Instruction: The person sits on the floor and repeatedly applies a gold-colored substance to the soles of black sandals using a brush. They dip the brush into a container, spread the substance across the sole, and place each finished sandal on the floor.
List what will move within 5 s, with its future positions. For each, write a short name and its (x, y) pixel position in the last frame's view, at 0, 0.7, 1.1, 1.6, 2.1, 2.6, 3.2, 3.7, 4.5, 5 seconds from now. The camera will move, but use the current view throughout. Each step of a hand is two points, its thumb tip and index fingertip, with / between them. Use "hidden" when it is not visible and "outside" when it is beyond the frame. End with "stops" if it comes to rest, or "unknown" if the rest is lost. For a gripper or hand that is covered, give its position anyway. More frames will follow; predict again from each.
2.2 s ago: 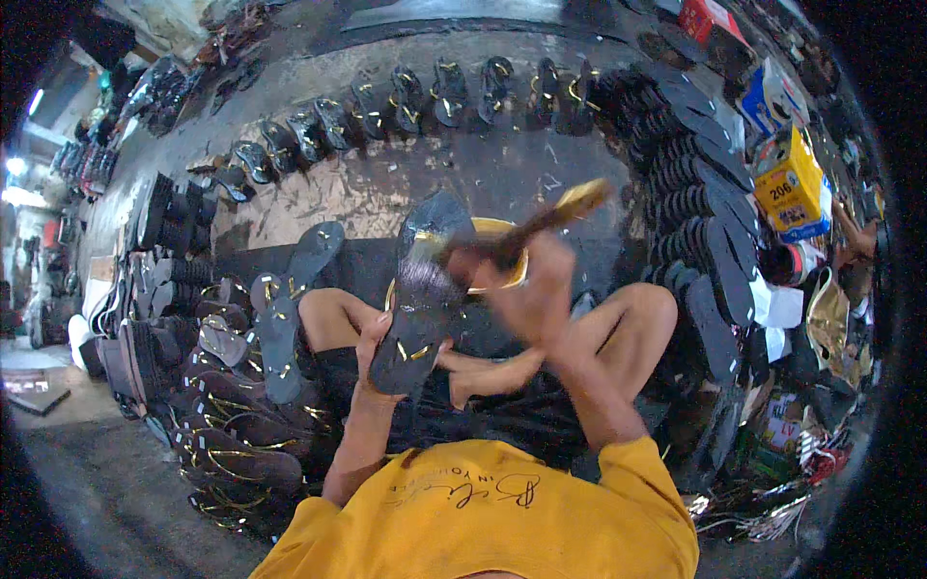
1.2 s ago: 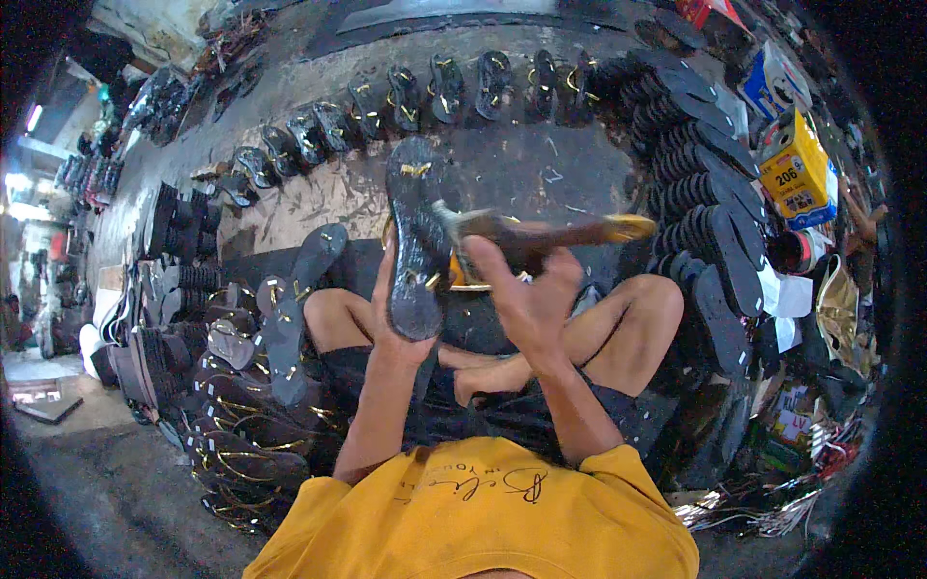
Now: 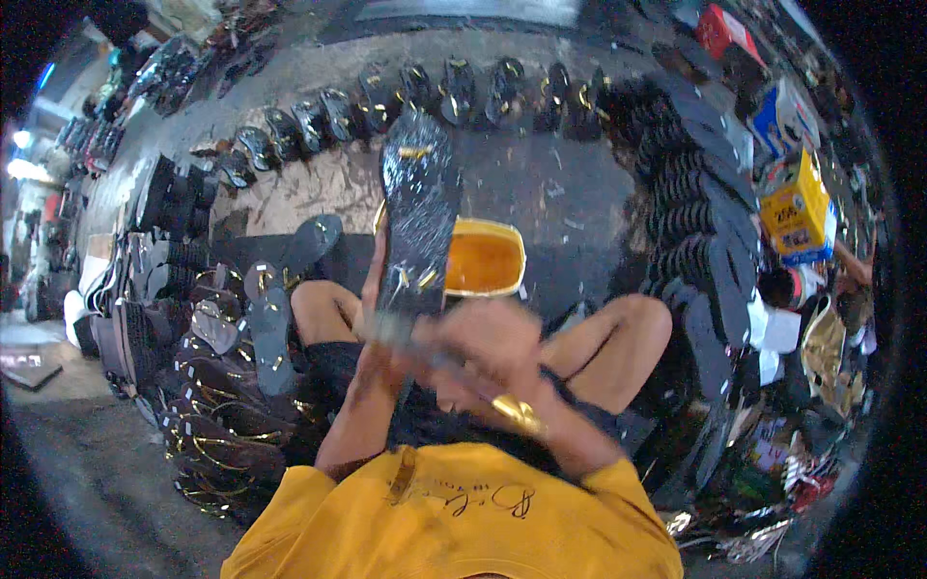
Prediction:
wide brush with brown and yellow handle: (452, 369) (565, 206) (600, 196) (501, 255) (567, 292) (631, 221) (590, 226) (431, 330) (505, 222) (487, 270)
black sandal with gold straps: (416, 224) (212, 187) (223, 194) stops
black sandal with gold straps: hidden hidden hidden (228, 283) (245, 284) (181, 234) (359, 278) (399, 289) (421, 283) (437, 235)
left hand: (389, 246)/(419, 221) (234, 220)/(223, 213) (213, 207)/(209, 214) (207, 269)/(206, 277) (223, 259)/(216, 270) (186, 237)/(188, 245) (319, 305)/(355, 281) (332, 315)/(383, 304) (371, 269)/(417, 263) (371, 271)/(417, 263)
right hand: (432, 354)/(437, 331) (543, 199)/(556, 206) (537, 226)/(559, 229) (499, 263)/(507, 257) (564, 276)/(573, 278) (645, 213)/(636, 205) (589, 218)/(580, 213) (417, 311)/(427, 287) (450, 248)/(461, 230) (416, 316)/(441, 298)

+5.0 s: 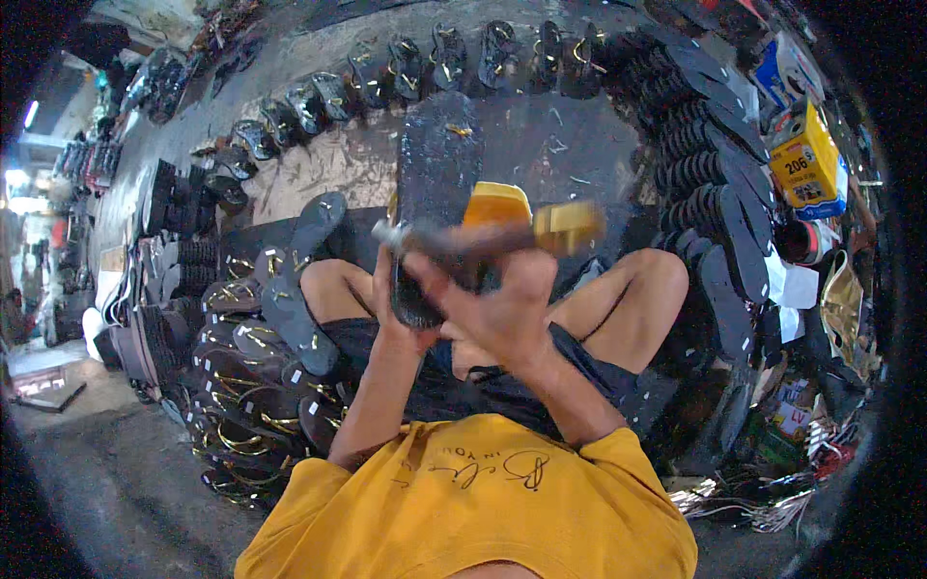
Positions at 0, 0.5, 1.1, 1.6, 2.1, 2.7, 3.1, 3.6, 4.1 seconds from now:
wide brush with brown and yellow handle: (485, 237) (566, 217) (625, 148) (716, 290) (704, 219) (516, 194) (547, 201) (555, 260) (466, 196)
black sandal with gold straps: (435, 210) (425, 218) (468, 244) (609, 143) stops
black sandal with gold straps: hidden hidden hidden hidden hidden (241, 308) (321, 312) (345, 316) (425, 288)
left hand: (373, 253)/(418, 240) (371, 248)/(408, 219) (390, 276)/(444, 250) (605, 145)/(610, 139) (224, 233)/(220, 232) (239, 311)/(231, 317) (303, 345)/(295, 315) (362, 351)/(354, 326) (377, 311)/(420, 294)
right hand: (418, 291)/(441, 271) (475, 240)/(483, 218) (552, 142)/(572, 141) (706, 271)/(710, 276) (701, 219)/(706, 212) (510, 197)/(518, 191) (543, 195)/(552, 190) (551, 248)/(562, 244) (433, 224)/(436, 203)

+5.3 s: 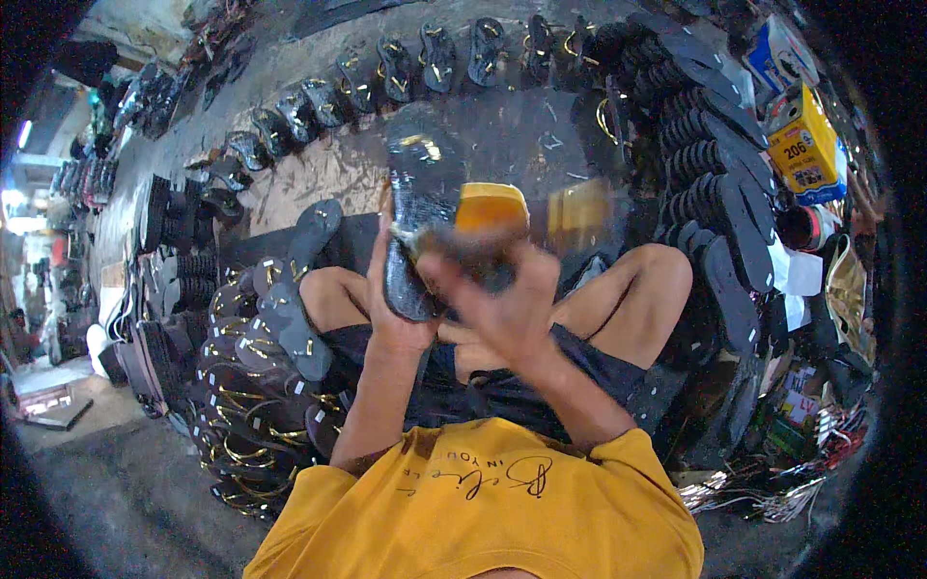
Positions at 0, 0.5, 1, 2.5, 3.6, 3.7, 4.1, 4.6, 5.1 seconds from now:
wide brush with brown and yellow handle: (500, 236) (489, 313) (540, 268) (621, 155) (485, 225) (479, 230) (555, 233) (571, 161) (433, 188)
black sandal with gold straps: (422, 210) (407, 190) (415, 190) (424, 24) (445, 51) stops
black sandal with gold straps: hidden hidden hidden hidden (226, 309) (216, 315) (306, 276) (382, 261) (418, 287)
left hand: (378, 229)/(408, 202) (363, 225)/(396, 197) (383, 221)/(420, 195) (413, 31)/(427, 28) (193, 294)/(201, 299) (194, 296)/(202, 300) (319, 332)/(307, 309) (344, 297)/(390, 274) (369, 301)/(417, 277)
right hand: (433, 270)/(447, 243) (448, 274)/(461, 254) (437, 309)/(454, 281) (582, 149)/(595, 149) (487, 227)/(492, 216) (496, 229)/(502, 217) (557, 211)/(567, 215) (590, 142)/(576, 137) (410, 203)/(421, 177)

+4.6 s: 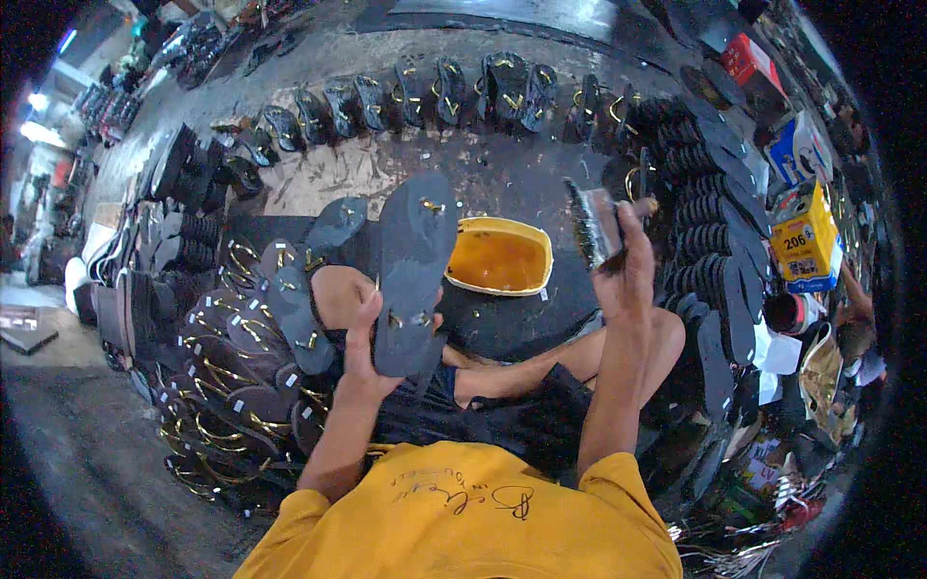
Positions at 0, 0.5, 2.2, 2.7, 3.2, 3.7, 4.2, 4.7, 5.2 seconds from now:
wide brush with brown and yellow handle: (605, 221) (493, 219) (539, 313) (517, 364) (573, 268) (463, 417) (738, 252) (702, 244) (646, 235)
black sandal with gold straps: (413, 275) (443, 307) (453, 240) (458, 223) (471, 230) (450, 219) (554, 157) (585, 186) (585, 186)
left hand: (369, 301)/(416, 289) (394, 311)/(442, 297) (394, 272)/(434, 248) (464, 269)/(443, 224) (409, 251)/(451, 230) (393, 248)/(436, 224) (524, 167)/(543, 164) (580, 211)/(581, 206) (243, 307)/(222, 309)
right hand: (626, 209)/(615, 201) (470, 227)/(485, 206) (493, 295)/(507, 293) (471, 374)/(477, 357) (491, 291)/(519, 280) (456, 405)/(453, 382) (724, 218)/(720, 220) (695, 224)/(685, 237) (617, 235)/(633, 224)

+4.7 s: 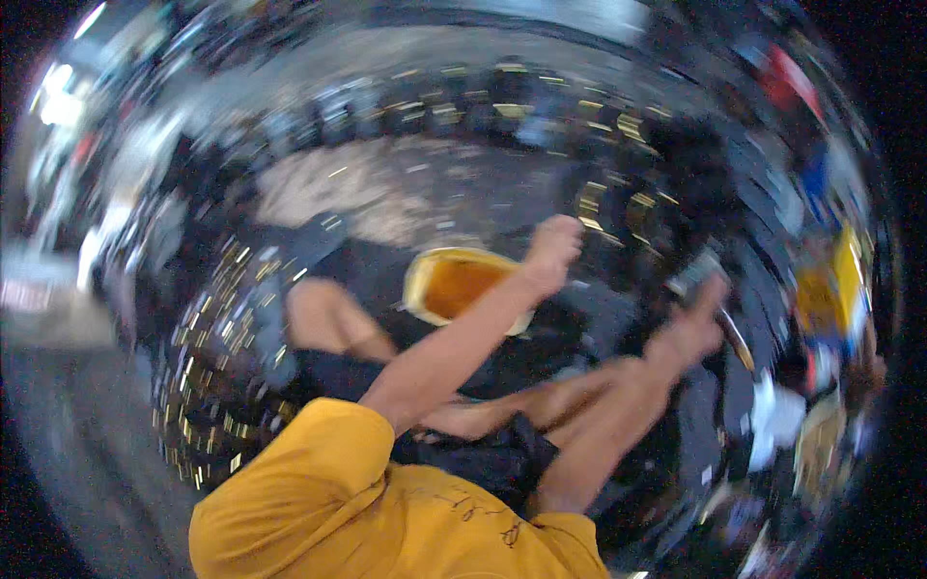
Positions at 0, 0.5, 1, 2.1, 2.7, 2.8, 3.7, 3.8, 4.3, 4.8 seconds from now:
wide brush with brown and yellow handle: (714, 300) (640, 297) (578, 286) (421, 316) (546, 259) (635, 238) (474, 367) (484, 357) (391, 470) (394, 466)
black sandal with gold straps: hidden hidden (168, 256) (388, 326) (404, 360) (410, 351) (412, 257) (405, 263) (394, 250) (435, 281)
left hand: (581, 242)/(584, 236) (233, 305)/(215, 303) (171, 275)/(165, 265) (337, 340)/(381, 332) (336, 377)/(406, 360) (346, 363)/(404, 346) (363, 305)/(413, 288) (352, 309)/(410, 304) (378, 281)/(410, 272) (376, 303)/(420, 275)
right hand: (709, 278)/(697, 287) (605, 292)/(630, 279) (572, 281)/(575, 283) (384, 358)/(400, 336) (467, 286)/(508, 259) (550, 250)/(583, 238) (390, 364)/(424, 350) (415, 341)/(443, 330) (376, 445)/(388, 444) (395, 469)/(400, 451)

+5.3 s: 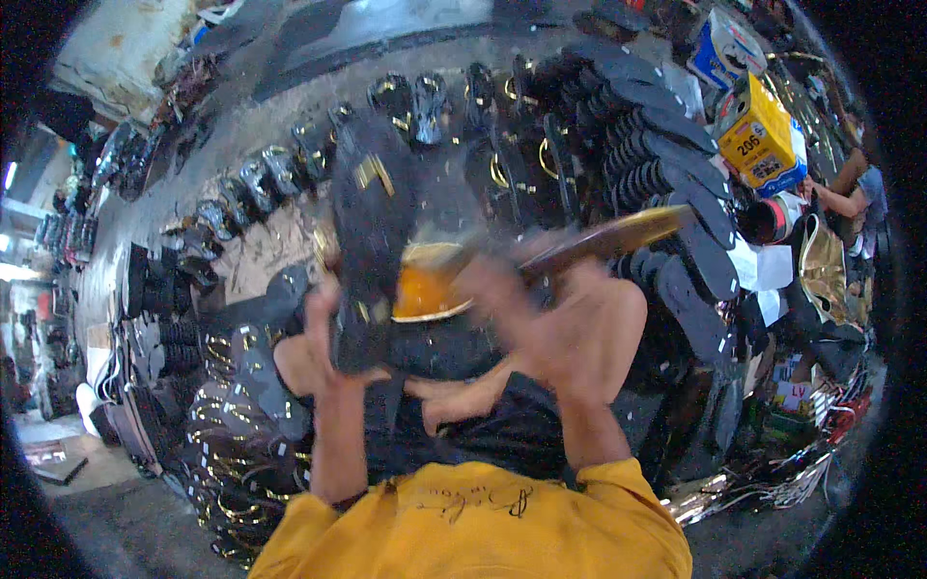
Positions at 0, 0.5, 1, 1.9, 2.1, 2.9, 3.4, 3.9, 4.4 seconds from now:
wide brush with brown and yellow handle: (550, 258) (630, 206) (613, 193) (525, 272) (523, 269) (420, 192) (453, 203) (458, 232) (457, 317)
black sandal with gold straps: (368, 239) (463, 189) (457, 180) stops
black sandal with gold straps: hidden hidden hidden (206, 306) (332, 383) (389, 341) (389, 341) (390, 301) (358, 269)
left hand: (322, 277)/(356, 247) (471, 200)/(473, 197) (165, 352)/(162, 356) (225, 347)/(211, 330) (339, 427)/(336, 399) (349, 370)/(391, 341) (336, 373)/(379, 336) (354, 303)/(383, 280) (343, 321)/(350, 284)
right hand: (487, 249)/(515, 232) (613, 187)/(615, 194) (602, 198)/(619, 186) (521, 263)/(530, 255) (514, 263)/(522, 264) (371, 245)/(392, 222) (410, 255)/(424, 222) (398, 296)/(410, 278) (404, 328)/(423, 314)

